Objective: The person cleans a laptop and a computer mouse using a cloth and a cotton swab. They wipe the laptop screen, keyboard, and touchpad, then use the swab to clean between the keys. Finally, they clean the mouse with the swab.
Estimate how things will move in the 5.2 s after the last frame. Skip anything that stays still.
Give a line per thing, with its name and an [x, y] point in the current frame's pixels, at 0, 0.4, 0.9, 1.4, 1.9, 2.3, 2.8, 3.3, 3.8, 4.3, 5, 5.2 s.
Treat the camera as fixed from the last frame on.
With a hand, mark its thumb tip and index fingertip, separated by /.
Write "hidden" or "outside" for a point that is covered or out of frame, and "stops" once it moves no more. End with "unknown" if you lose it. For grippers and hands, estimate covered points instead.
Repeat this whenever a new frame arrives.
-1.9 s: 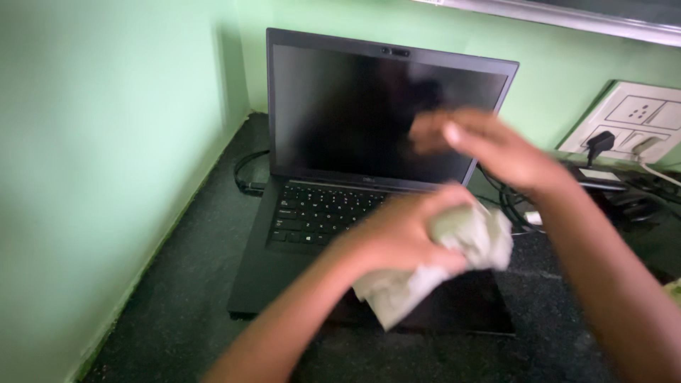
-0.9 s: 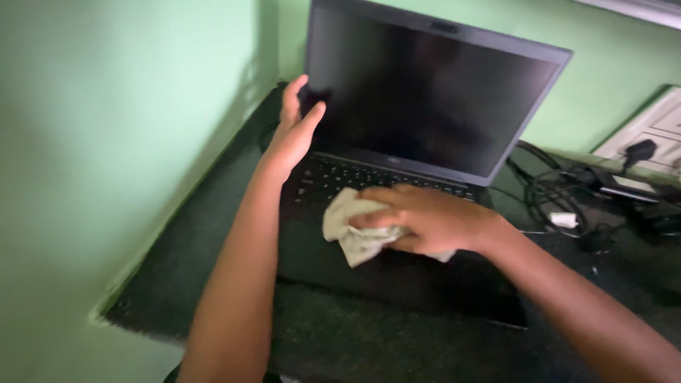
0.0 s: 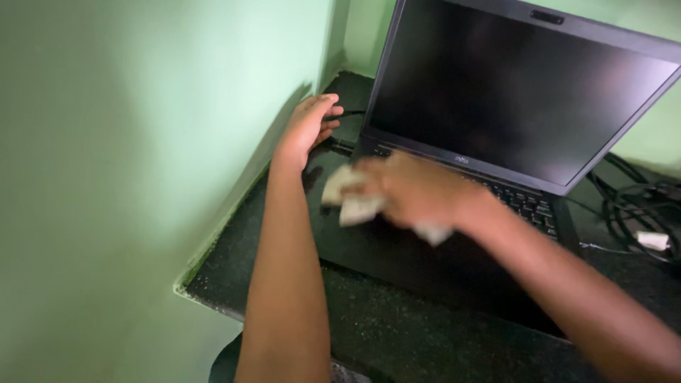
pale beige cloth: [367, 200] [370, 196] [432, 252] [409, 311] [437, 274] [506, 228] [450, 246] [587, 294] [514, 264] [548, 281] [549, 291] outside
left hand: [330, 97]/[335, 99] [341, 104]/[344, 108] [369, 126]/[357, 124] [370, 124]/[360, 123] [369, 130]/[359, 123] [369, 136]/[361, 120] [366, 140]/[362, 128] [368, 140]/[364, 126] [370, 139]/[365, 124] [367, 140]/[363, 124] [373, 142]/[364, 127] [367, 142]/[360, 133]
right hand: [389, 204]/[330, 194] [379, 211]/[341, 183] [438, 259]/[371, 231] [432, 338]/[357, 312] [434, 299]/[371, 258] [483, 241]/[433, 198] [450, 266]/[390, 225] [584, 312]/[528, 258] [506, 279]/[451, 235] [549, 294]/[485, 260] [546, 317]/[482, 272] outside/[617, 274]

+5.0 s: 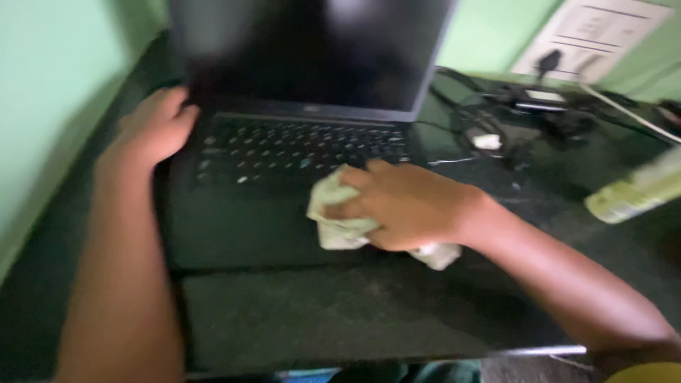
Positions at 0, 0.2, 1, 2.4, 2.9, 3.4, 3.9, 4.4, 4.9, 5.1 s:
pale beige cloth: [360, 217] [492, 198] [511, 169] stops
small white cotton wad: [487, 141] [487, 141] [434, 116] [341, 208] [345, 218] [344, 215] [342, 206] [347, 217] [346, 204] [350, 223]
left hand: [194, 108]/[182, 93] [189, 110]/[181, 101] [222, 87]/[230, 85] [336, 217]/[337, 217] [334, 227]/[341, 225] [335, 226]/[342, 224] [337, 216]/[341, 217] [345, 224]/[343, 227] [343, 211]/[343, 214] [342, 228]/[342, 231]
right hand: [389, 235]/[331, 213] [504, 222]/[441, 174] [438, 120]/[433, 110] [405, 107]/[424, 79] [401, 110]/[428, 79] [398, 108]/[425, 76] [400, 113]/[421, 81] [401, 113]/[424, 81] [401, 111]/[430, 84] [402, 111]/[426, 78]

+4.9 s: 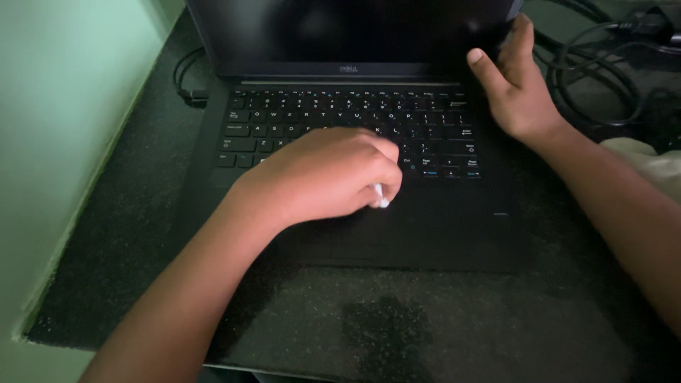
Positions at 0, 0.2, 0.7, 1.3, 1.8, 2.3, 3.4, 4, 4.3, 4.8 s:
small white cotton wad: [380, 196] [383, 220] [362, 154] [360, 180] [357, 180] [360, 166] [371, 179] [371, 178] [365, 172] [358, 177]
left hand: [379, 200]/[380, 204] [378, 221]/[378, 224] [357, 162]/[363, 161] [352, 186]/[359, 184] [347, 186]/[356, 184] [367, 172]/[405, 150] [372, 191]/[379, 186] [371, 186]/[378, 181] [365, 181]/[373, 176] [355, 184]/[362, 181]
right hand: [473, 59]/[521, 13] [474, 58]/[514, 5] [471, 59]/[513, 6] [472, 57]/[518, 10] [473, 58]/[507, 8] [469, 58]/[510, 7] [467, 66]/[511, 10] [464, 67]/[508, 5] [462, 68]/[508, 5] [466, 68]/[508, 11]

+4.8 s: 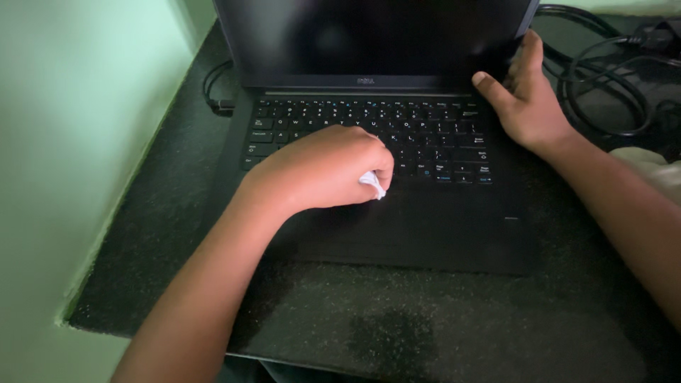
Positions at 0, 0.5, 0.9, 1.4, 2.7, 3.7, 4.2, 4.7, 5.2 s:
small white cotton wad: [373, 184] [380, 190] [403, 199] [411, 168] [326, 180] [334, 179] [353, 183] [365, 182] [338, 180]
left hand: [370, 191]/[377, 188] [377, 194]/[386, 193] [408, 213]/[413, 210] [418, 193]/[454, 155] [315, 191]/[316, 180] [323, 194]/[326, 180] [340, 199]/[341, 184] [354, 193]/[356, 181] [326, 193]/[333, 183]
right hand: [480, 80]/[521, 25] [482, 79]/[519, 25] [483, 77]/[522, 23] [482, 77]/[522, 27] [484, 83]/[528, 20] [487, 87]/[542, 19] [490, 90]/[531, 24] [483, 85]/[529, 20] [485, 88]/[534, 22]

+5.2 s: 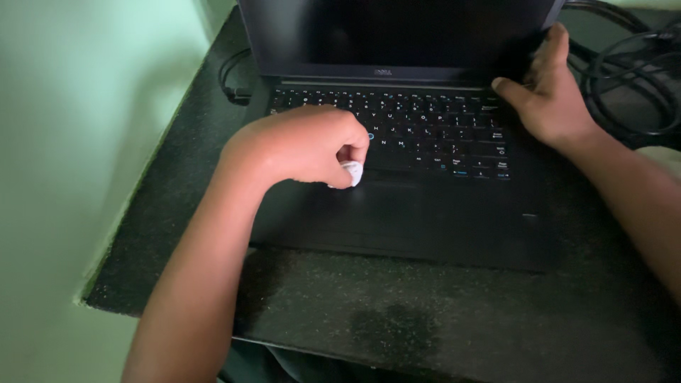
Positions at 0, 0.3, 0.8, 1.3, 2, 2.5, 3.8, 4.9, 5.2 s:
small white cotton wad: [352, 172] [354, 175] [368, 174] [377, 173] [390, 165] [366, 178] [391, 181] [399, 180] [408, 181]
left hand: [341, 184]/[348, 175] [345, 184]/[350, 180] [355, 182]/[366, 173] [361, 174]/[370, 173] [381, 172]/[390, 168] [352, 186]/[364, 182] [374, 170]/[381, 177] [386, 175]/[392, 178] [396, 179]/[402, 179]
right hand: [500, 85]/[554, 18] [500, 85]/[554, 20] [502, 86]/[550, 21] [502, 86]/[552, 23] [508, 95]/[563, 25] stops

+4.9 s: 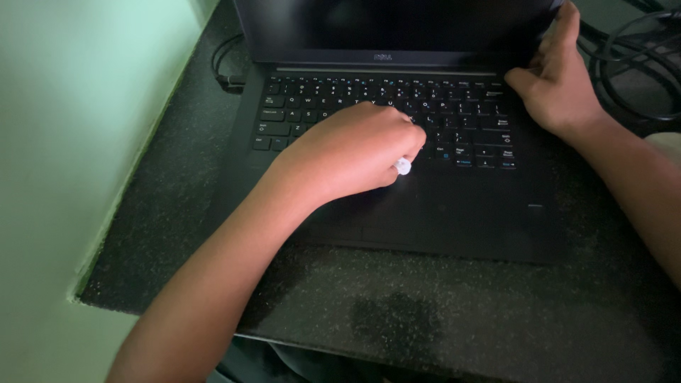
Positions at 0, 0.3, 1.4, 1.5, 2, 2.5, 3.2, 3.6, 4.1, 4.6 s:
small white cotton wad: [403, 166] [413, 167] [416, 170] [418, 180] [424, 165] [389, 169] [409, 181] [410, 198] [399, 188] [401, 179]
left hand: [389, 160]/[396, 163] [399, 165]/[406, 164] [404, 176]/[411, 171] [402, 185]/[408, 180] [420, 182]/[437, 175] [383, 176]/[395, 173] [397, 184]/[403, 189] [400, 199]/[404, 204] [396, 194]/[397, 191] [387, 173]/[396, 176]

